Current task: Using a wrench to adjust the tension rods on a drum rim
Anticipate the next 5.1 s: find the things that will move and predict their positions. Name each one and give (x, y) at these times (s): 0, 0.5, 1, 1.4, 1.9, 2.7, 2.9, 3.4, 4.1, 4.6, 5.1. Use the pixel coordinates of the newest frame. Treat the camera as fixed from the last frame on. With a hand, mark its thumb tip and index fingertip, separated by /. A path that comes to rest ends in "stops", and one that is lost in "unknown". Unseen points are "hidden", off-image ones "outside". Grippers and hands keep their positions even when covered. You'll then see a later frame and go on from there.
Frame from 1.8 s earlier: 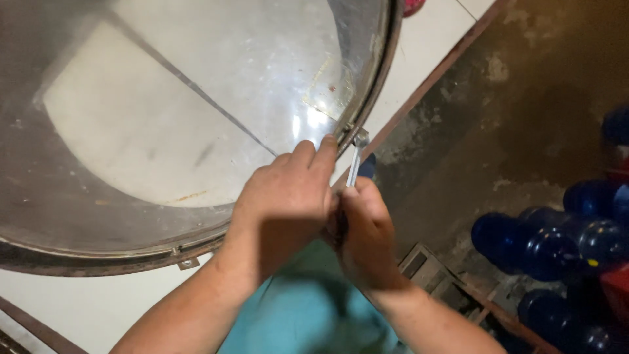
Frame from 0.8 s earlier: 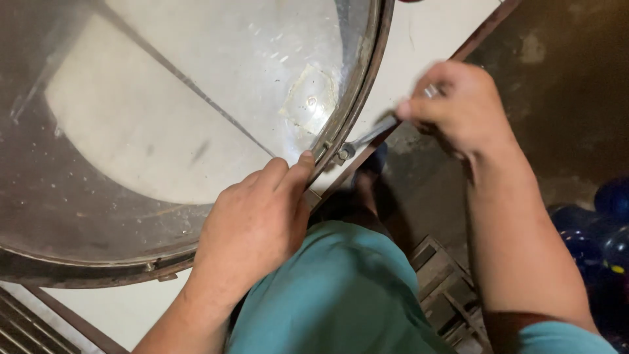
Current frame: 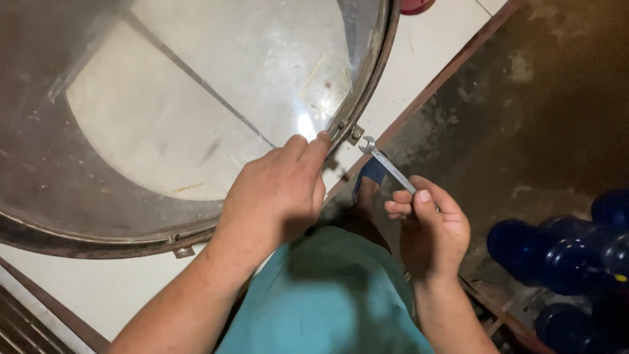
silver open-end wrench: (396, 173) (383, 168) (382, 169) (383, 171) (368, 170) (401, 122) (395, 92) (403, 153) (383, 163) (380, 165) (404, 152)
large drum with clear head: (177, 79) (167, 92) (169, 92) (170, 94) (182, 94) (185, 75) (190, 71) (172, 75) (167, 83) (167, 87) (162, 85)
left hand: (312, 180)/(322, 138) (320, 178)/(324, 142) (322, 176)/(323, 145) (319, 172)/(323, 142) (316, 176)/(324, 138) (312, 176)/(324, 135) (312, 178)/(325, 137) (315, 180)/(322, 140) (316, 178)/(319, 151) (315, 175)/(322, 142) (315, 179)/(320, 148)
right hand: (420, 196)/(414, 180) (405, 195)/(402, 182) (399, 200)/(398, 184) (400, 199)/(398, 184) (375, 208)/(374, 187) (429, 109)/(426, 102) (411, 55)/(410, 48) (434, 166)/(422, 157) (406, 190)/(399, 177) (401, 193)/(396, 177) (436, 161)/(427, 154)

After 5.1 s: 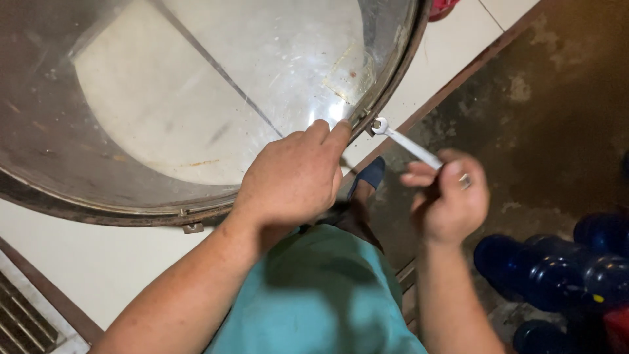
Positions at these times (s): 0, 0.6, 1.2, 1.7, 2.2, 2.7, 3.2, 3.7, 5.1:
silver open-end wrench: (419, 151) (428, 135) (414, 187) (374, 185) (373, 172) (364, 176) (370, 171) (376, 170) (385, 173)
large drum with clear head: (195, 57) (184, 29) (147, 28) (107, 27) (107, 35) (113, 36) (119, 32) (136, 37) (169, 33)
left hand: (333, 167)/(340, 138) (334, 157)/(341, 141) (334, 169)/(337, 145) (329, 157)/(337, 144) (329, 154)/(333, 148) (331, 153)/(335, 141) (327, 157)/(335, 146) (324, 161)/(336, 149) (332, 164)/(332, 149)
right hand: (450, 162)/(440, 156) (448, 163)/(432, 138) (409, 225)/(397, 215) (368, 218)/(361, 217) (363, 206)/(354, 204) (356, 208)/(349, 207) (361, 203)/(353, 204) (371, 197)/(364, 201) (390, 205)/(379, 211)

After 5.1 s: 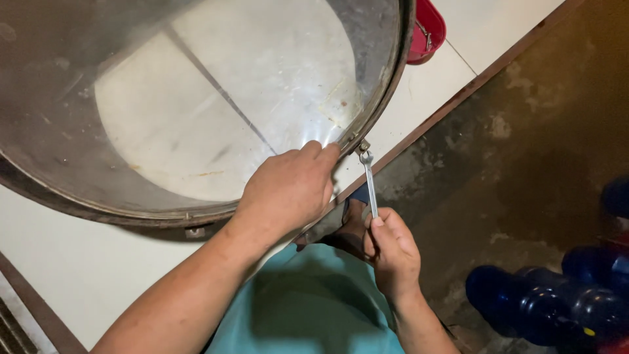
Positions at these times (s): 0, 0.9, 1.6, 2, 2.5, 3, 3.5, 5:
silver open-end wrench: (371, 191) (401, 169) (417, 160) (389, 186) (375, 185) (379, 184) (447, 90) hidden
large drum with clear head: (192, 65) (175, 67) (207, 57) (203, 71) (195, 71) (189, 57) (203, 47) (153, 64)
left hand: (323, 179)/(324, 166) (336, 190)/(327, 172) (328, 171)/(333, 162) (326, 172)/(329, 166) (323, 172)/(326, 164) (323, 174)/(325, 166) (327, 176)/(329, 163) (306, 174)/(307, 171)
right hand: (376, 219)/(366, 226) (420, 180)/(415, 188) (443, 165)/(434, 174) (409, 204)/(395, 210) (385, 207)/(372, 217) (393, 204)/(380, 217) (461, 102)/(455, 106) (360, 142)/(376, 142)

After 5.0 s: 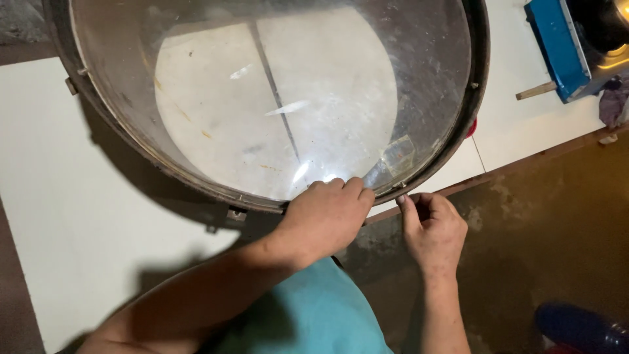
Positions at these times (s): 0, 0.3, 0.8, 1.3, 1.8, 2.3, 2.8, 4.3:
large drum with clear head: (270, 64) (272, 65) (269, 68) (272, 73) (271, 69) (258, 65) (270, 61) (249, 54)
left hand: (355, 206)/(355, 204) (357, 208)/(357, 207) (357, 209)/(357, 205) (358, 207)/(356, 206) (360, 204)/(355, 206) (362, 203)/(353, 208) (359, 208)/(354, 207) (340, 216)/(345, 211)
right hand: (402, 196)/(416, 201) (403, 199)/(409, 198) (406, 200)/(414, 207) (401, 202)/(415, 203) (406, 200)/(415, 203) (413, 206)/(422, 198) (385, 193)/(401, 192) (397, 201)/(410, 200)

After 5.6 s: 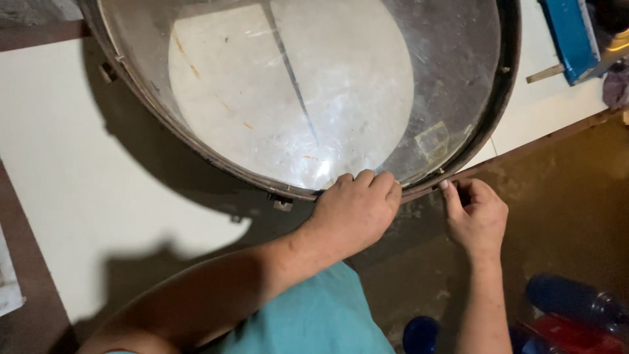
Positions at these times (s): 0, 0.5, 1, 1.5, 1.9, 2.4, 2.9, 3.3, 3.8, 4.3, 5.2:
silver open-end wrench: hidden hidden hidden hidden hidden hidden (414, 177) (417, 231) (424, 216) (433, 213) (431, 212)
large drum with clear head: (297, 49) (301, 56) (301, 52) (302, 55) (301, 55) (327, 30) (351, 46) (389, 53) (446, 77) stops
small metal tension rod: (444, 183) (446, 184) (441, 186) (443, 185) (444, 186) (432, 180) (432, 180) (432, 180) (428, 181) (436, 184) (435, 184)
left hand: (392, 192)/(386, 195) (392, 192)/(387, 194) (372, 193)/(384, 194) (374, 197)/(384, 194) (382, 202)/(389, 193) (376, 209)/(392, 186) (372, 204)/(381, 192) (400, 212)/(408, 186) (435, 192)/(446, 169) (436, 191)/(442, 168) (448, 195)/(444, 167)
right hand: (444, 185)/(454, 189) (452, 195)/(454, 183) (442, 185)/(455, 198) (444, 186)/(456, 195) (447, 192)/(451, 185) (429, 165)/(427, 164) (414, 194)/(419, 191) (418, 246)/(405, 247) (422, 228)/(413, 229) (433, 226)/(423, 230) (432, 227)/(418, 226)

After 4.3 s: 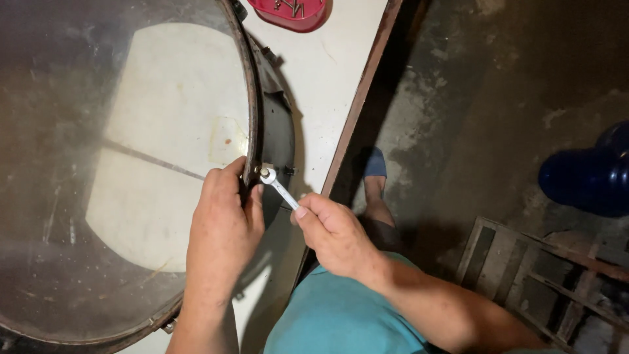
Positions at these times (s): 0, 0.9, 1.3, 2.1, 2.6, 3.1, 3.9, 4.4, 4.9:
silver open-end wrench: (289, 199) (287, 199) (282, 201) (282, 150) (280, 198) (279, 198) (292, 185) (303, 131) (291, 194)
large drum with clear head: (93, 148) (94, 150) (96, 156) (80, 163) (75, 160) (80, 162) (79, 162) (69, 168) (75, 171)
small metal tension rod: (264, 172) (267, 171) (267, 171) (262, 169) (262, 169) (259, 168) (257, 169) stops
right hand: (301, 209)/(293, 225) (298, 213)/(287, 224) (291, 215)/(278, 228) (283, 174)/(276, 184) (288, 215)/(282, 228) (283, 212)/(283, 228) (303, 195)/(309, 209) (311, 126)/(334, 126) (299, 206)/(303, 223)

